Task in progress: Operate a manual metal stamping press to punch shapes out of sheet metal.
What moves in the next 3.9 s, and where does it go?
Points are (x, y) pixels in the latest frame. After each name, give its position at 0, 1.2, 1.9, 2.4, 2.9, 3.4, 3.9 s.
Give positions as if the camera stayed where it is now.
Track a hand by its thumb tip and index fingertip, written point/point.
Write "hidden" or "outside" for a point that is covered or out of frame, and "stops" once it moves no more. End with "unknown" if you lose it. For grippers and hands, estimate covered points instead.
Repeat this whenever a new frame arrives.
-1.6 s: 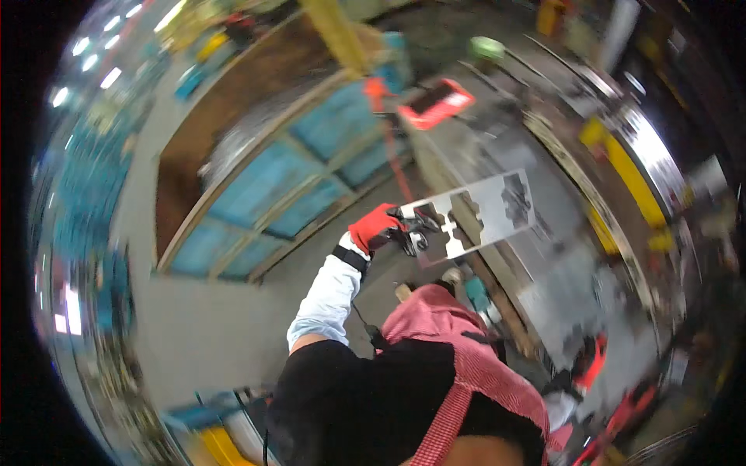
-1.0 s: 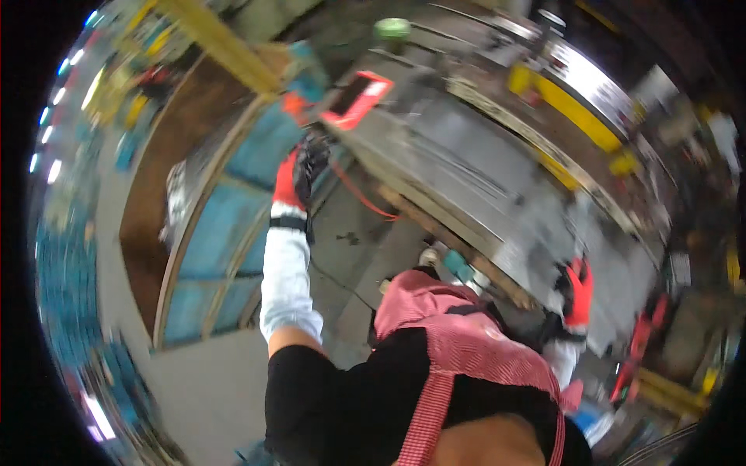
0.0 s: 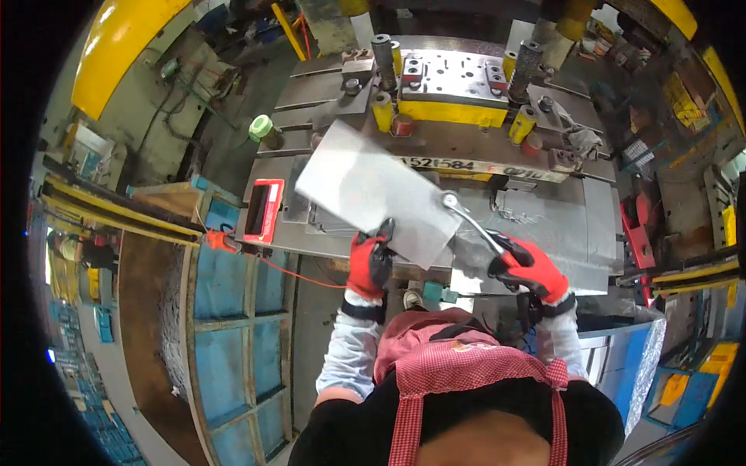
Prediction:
metal pickup wand with red handle: (485, 234) (518, 173) (562, 255) (556, 274) (555, 275) (555, 272) (559, 255)
rectangular metal sheet: (379, 193) (461, 105) (452, 102) (451, 101) (454, 101) (455, 106) (456, 110)
left hand: (389, 236)/(393, 214) (434, 122)/(451, 123) (434, 133)/(450, 133) (435, 132)/(447, 129) (435, 130)/(448, 129) (429, 129)/(445, 131) (432, 133)/(451, 137)
right hand: (508, 272)/(496, 237) (526, 199)/(518, 186) (558, 272)/(556, 267) (555, 289)/(548, 294) (552, 289)/(546, 294) (553, 289)/(545, 294) (553, 280)/(556, 263)

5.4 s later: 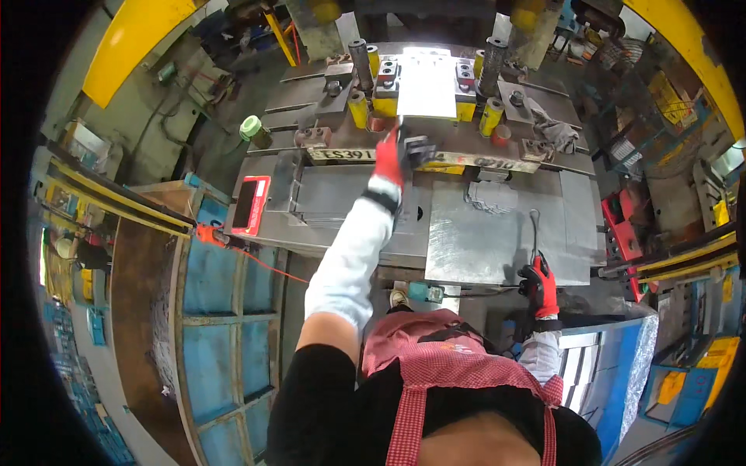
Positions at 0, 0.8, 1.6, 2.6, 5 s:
metal pickup wand with red handle: (535, 246) (533, 251) (532, 249) (509, 152) (471, 116)
rectangular metal sheet: (427, 84) (427, 84) (427, 84) (427, 84) (426, 140)
left hand: (397, 125)/(417, 128) (375, 259)/(373, 238) (376, 257)/(374, 237) (392, 226)/(389, 229) (414, 167)/(424, 171)
right hand: (531, 266)/(530, 259) (528, 267)/(526, 265) (527, 268)/(529, 253) (506, 190)/(513, 162) (477, 169)/(466, 149)

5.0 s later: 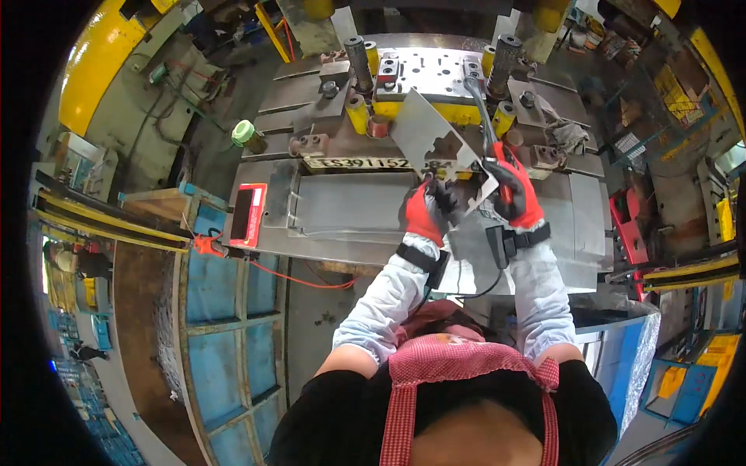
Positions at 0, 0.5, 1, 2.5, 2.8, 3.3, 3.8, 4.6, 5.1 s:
metal pickup wand with red handle: (490, 126) (494, 127) (471, 114) (540, 271) (540, 269) (543, 271) (541, 270) (501, 148) (520, 156)
rectangular metal sheet: (441, 149) (453, 107) (437, 106) (434, 106) (436, 103) (436, 105) (435, 106) (433, 108) (412, 147)
small stamped metal piece: hidden hidden hidden hidden hidden hidden hidden (432, 66) (476, 105)
left hand: (427, 177)/(437, 181) (429, 117)/(432, 119) (414, 112)/(419, 118) (404, 132)/(424, 131) (404, 130)/(424, 130) (405, 132)/(427, 134) (403, 131)/(425, 129) (409, 139)/(432, 141) (390, 198)/(392, 188)
right hand: (494, 183)/(483, 162) (511, 166)/(500, 151) (483, 144)/(474, 135) (536, 290)/(537, 278) (536, 290)/(541, 273) (538, 291)/(541, 275) (538, 290)/(542, 274) (511, 195)/(512, 163) (522, 196)/(521, 170)

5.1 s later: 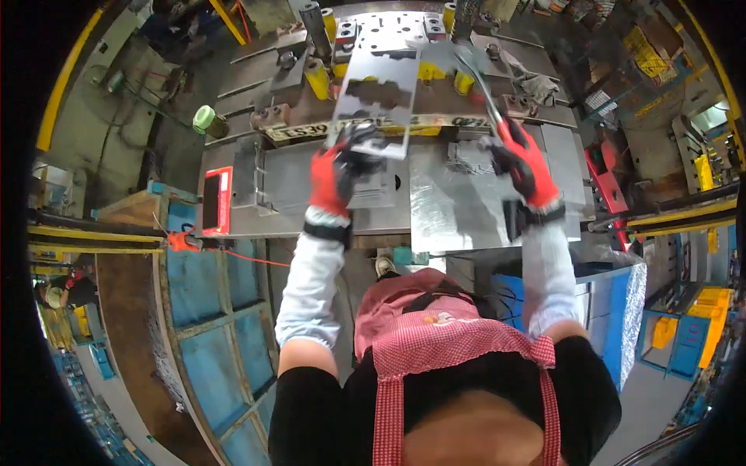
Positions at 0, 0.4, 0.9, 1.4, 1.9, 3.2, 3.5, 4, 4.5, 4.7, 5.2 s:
metal pickup wand with red handle: (491, 103) (508, 188) (473, 176) (408, 124) (404, 156) (454, 134) (481, 140) (534, 215) stops
rectangular metal sheet: (375, 100) (289, 247) (146, 356) hidden hidden hidden hidden hidden hidden hidden hidden
rectangular metal sheet: (303, 175) (303, 175) (303, 175) (303, 175) (303, 175) (398, 57) (399, 59) (403, 57) (400, 55) stops
small stamped metal piece: (441, 56) (482, 157) stops
left hand: (357, 158)/(358, 148) (272, 303)/(272, 291) (190, 278)/(197, 262) (358, 224)/(373, 218) (352, 194)/(368, 183) (382, 100)/(407, 106) (382, 93)/(408, 98) (380, 90)/(397, 87) (375, 86)/(392, 88) (374, 87)/(390, 88) (380, 87)/(395, 89)
right hand: (496, 143)/(493, 118) (522, 207)/(518, 202) (484, 207)/(481, 187) (432, 160)/(425, 146) (424, 185)/(419, 173) (471, 172)/(465, 168) (492, 181)/(486, 173) (529, 230)/(527, 228) stops

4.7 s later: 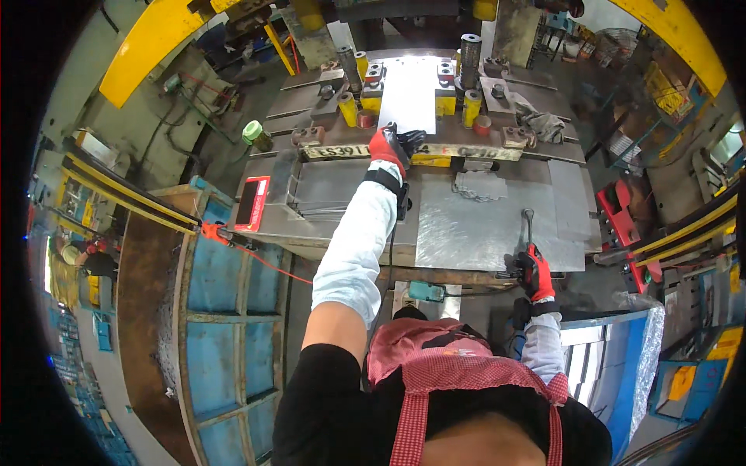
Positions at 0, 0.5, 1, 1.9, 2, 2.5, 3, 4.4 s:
metal pickup wand with red handle: (529, 239) (534, 241) (529, 240) (448, 77) (464, 98) (507, 212) (524, 222) (528, 237)
small stamped metal piece: hidden hidden hidden (423, 59) (433, 67) (480, 186) stops
left hand: (390, 121)/(404, 123) (396, 122)/(410, 124) (389, 121)/(407, 122) (398, 126)/(424, 135) (392, 130)/(416, 137) (399, 110)/(421, 118) (398, 105)/(418, 109) (370, 251)/(368, 233)
right hand: (525, 254)/(524, 252) (526, 253)/(525, 252) (524, 256)/(522, 254) (450, 100)/(446, 99) (472, 131)/(470, 122) (507, 236)/(507, 235) (521, 244)/(521, 247) (522, 254)/(522, 249)

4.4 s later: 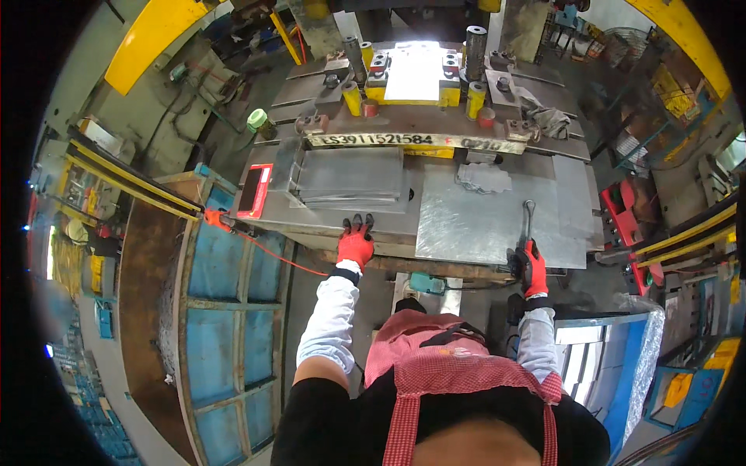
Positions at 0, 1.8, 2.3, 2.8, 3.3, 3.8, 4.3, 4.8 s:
metal pickup wand with red handle: (529, 232) (502, 147) (481, 92) (513, 201) (443, 199) (458, 114) (458, 89) (536, 243)
rectangular metal sheet: (414, 72) (414, 72) (414, 72) (411, 77) (388, 173) (422, 108) (411, 86) (414, 87)
small stamped metal piece: hidden hidden (449, 59) (484, 176) stops
left hand: (371, 241)/(369, 223) (371, 235)/(369, 218) (398, 116)/(415, 115) (404, 110)/(407, 106) (353, 147)/(362, 140) (354, 120)/(377, 118) (400, 117)/(425, 118) (396, 113)/(417, 114)
right hand: (523, 248)/(523, 243) (504, 182)/(510, 164) (481, 130)/(478, 122) (512, 223)/(513, 214) (469, 239)/(472, 195) (463, 139)/(462, 125) (461, 111)/(462, 104) (530, 253)/(529, 254)

